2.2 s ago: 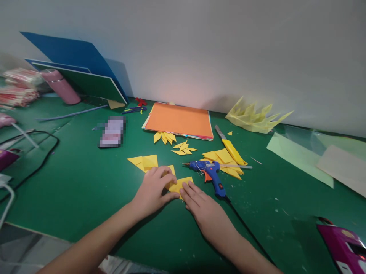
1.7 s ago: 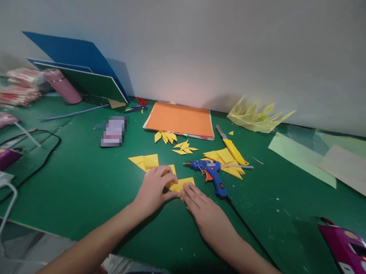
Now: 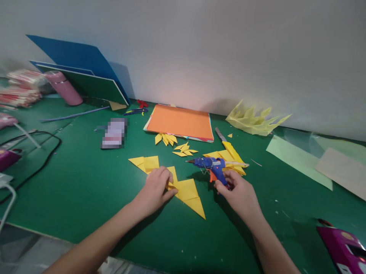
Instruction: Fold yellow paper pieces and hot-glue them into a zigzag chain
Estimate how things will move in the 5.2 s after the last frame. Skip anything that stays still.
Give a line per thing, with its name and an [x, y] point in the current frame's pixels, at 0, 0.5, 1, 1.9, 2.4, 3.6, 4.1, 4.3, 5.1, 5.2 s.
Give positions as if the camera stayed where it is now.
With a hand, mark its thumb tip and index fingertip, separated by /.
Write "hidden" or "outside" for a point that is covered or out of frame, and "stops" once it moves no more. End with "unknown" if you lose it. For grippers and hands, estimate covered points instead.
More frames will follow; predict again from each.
blue hot glue gun: [214, 166] [211, 167] [208, 180] [204, 185] [205, 188] [216, 164] [210, 163] [210, 164] [207, 169] [207, 169]
right hand: [214, 180]/[218, 181] [206, 185]/[202, 182] [207, 189]/[214, 198] [203, 192]/[199, 191] [204, 196]/[200, 191] [213, 174]/[216, 170] [212, 175]/[215, 171] [210, 176]/[212, 173] [186, 198]/[175, 192] [185, 197]/[174, 190]

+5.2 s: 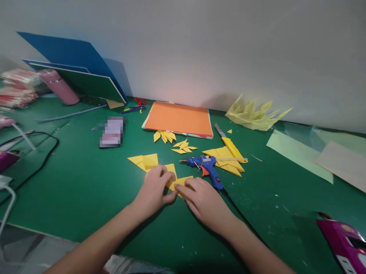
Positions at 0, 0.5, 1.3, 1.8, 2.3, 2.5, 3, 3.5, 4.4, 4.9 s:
blue hot glue gun: [206, 166] [206, 166] [206, 166] [207, 163] [233, 145] [239, 135] [238, 139] stops
yellow paper zigzag chain: [169, 172] [169, 172] [169, 170] [162, 165] [159, 163] [158, 159] stops
left hand: [173, 189]/[174, 181] [174, 190]/[174, 182] [175, 190]/[174, 183] [164, 178]/[165, 173] [173, 184]/[168, 181] [173, 185]/[167, 178] [171, 180]/[170, 168] [172, 180]/[176, 177] [172, 179]/[174, 181] [171, 179]/[173, 182]
right hand: [184, 194]/[174, 188] [182, 189]/[174, 185] [187, 193]/[177, 194] [209, 177]/[208, 172] [236, 162]/[235, 159] [241, 151]/[241, 148] [240, 150]/[240, 149] [232, 151]/[228, 149] [200, 174]/[203, 176] [199, 172]/[199, 173]

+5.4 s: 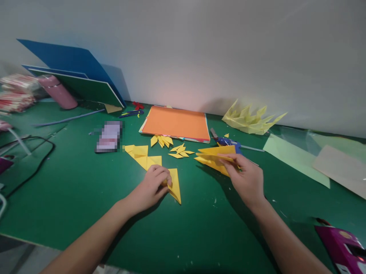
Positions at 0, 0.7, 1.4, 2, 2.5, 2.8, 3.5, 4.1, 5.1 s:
folded yellow paper triangle: [218, 153] [194, 181] [195, 193] [191, 201] stops
left hand: [168, 184]/[169, 188] [170, 187]/[170, 182] [172, 191]/[171, 192] [176, 198]/[171, 192] [177, 197]/[170, 192] [175, 195]/[170, 192] [175, 196]/[171, 192] [173, 186]/[175, 189] [172, 188]/[173, 183]
right hand: [222, 159]/[220, 159] [196, 177]/[197, 165] [188, 186]/[182, 181] [184, 191]/[177, 185] [186, 190]/[178, 184] [185, 191]/[177, 185] [183, 190]/[178, 185] [184, 191]/[178, 182] [238, 156]/[237, 156]

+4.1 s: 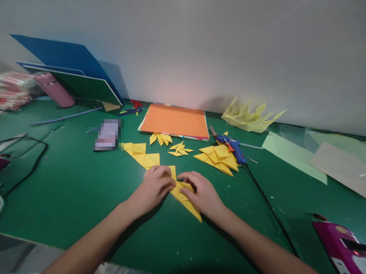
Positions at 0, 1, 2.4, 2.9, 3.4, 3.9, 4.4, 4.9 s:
blue hot glue gun: [232, 145] [234, 146] [201, 181] [201, 186] [201, 189] [221, 152] [239, 144] [234, 146]
left hand: [172, 184]/[174, 187] [171, 186]/[172, 181] [170, 186]/[167, 184] [170, 186]/[168, 183] [170, 187]/[168, 183] [170, 187]/[168, 182] [170, 187]/[168, 185] [170, 187]/[169, 186]
right hand: [183, 188]/[177, 180] [237, 153]/[236, 153] [200, 191]/[202, 192] [201, 196]/[209, 200] [202, 198]/[203, 199] [221, 162]/[221, 162] [241, 151]/[239, 153] [220, 159]/[217, 154]

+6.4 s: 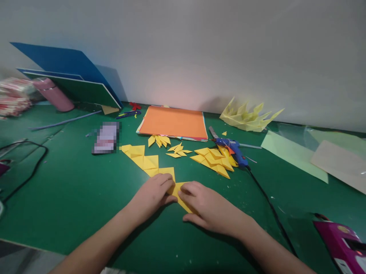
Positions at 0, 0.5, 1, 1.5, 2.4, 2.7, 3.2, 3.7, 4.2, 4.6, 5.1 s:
folded yellow paper triangle: [182, 196] [174, 188] [178, 186] [174, 187] [176, 185] [177, 188] [176, 187] [176, 181] [175, 178] stops
folded yellow paper triangle: hidden hidden hidden [196, 176] [206, 175] [195, 181] [196, 190] [195, 197] [194, 192] [194, 194] [193, 196]
folded yellow paper triangle: hidden hidden hidden [193, 165] [201, 163] stops
folded yellow paper triangle: hidden hidden hidden [208, 187] [207, 188] [210, 185] [216, 178] stops
left hand: [177, 199]/[174, 191] [172, 188]/[166, 182] [171, 186]/[172, 182] [167, 179]/[173, 178] [176, 193]/[178, 183] [176, 192]/[179, 187] [175, 193]/[174, 188] [174, 192]/[170, 192] [176, 194]/[171, 190] stops
right hand: [183, 220]/[179, 204] [177, 199]/[169, 189] [218, 158]/[212, 151] [209, 176]/[196, 169] [202, 175]/[204, 180] [200, 185]/[202, 189] [191, 187]/[188, 179] [187, 189]/[176, 187] [190, 192]/[183, 171] [188, 189]/[185, 181] [186, 189]/[184, 176]

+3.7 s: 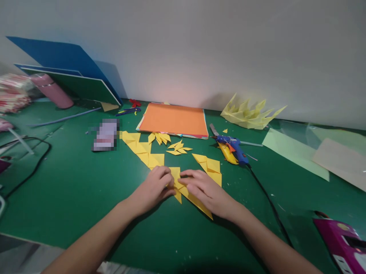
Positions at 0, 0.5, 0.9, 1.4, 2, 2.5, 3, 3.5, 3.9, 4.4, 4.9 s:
right hand: [187, 186]/[176, 184] [189, 189]/[183, 168] [188, 186]/[185, 178] [186, 186]/[184, 173] [185, 188]/[181, 182] [184, 188]/[179, 183] [185, 188]/[178, 184] [186, 188]/[178, 181] [185, 189]/[179, 180] [185, 188]/[178, 180] [239, 148]/[245, 149]

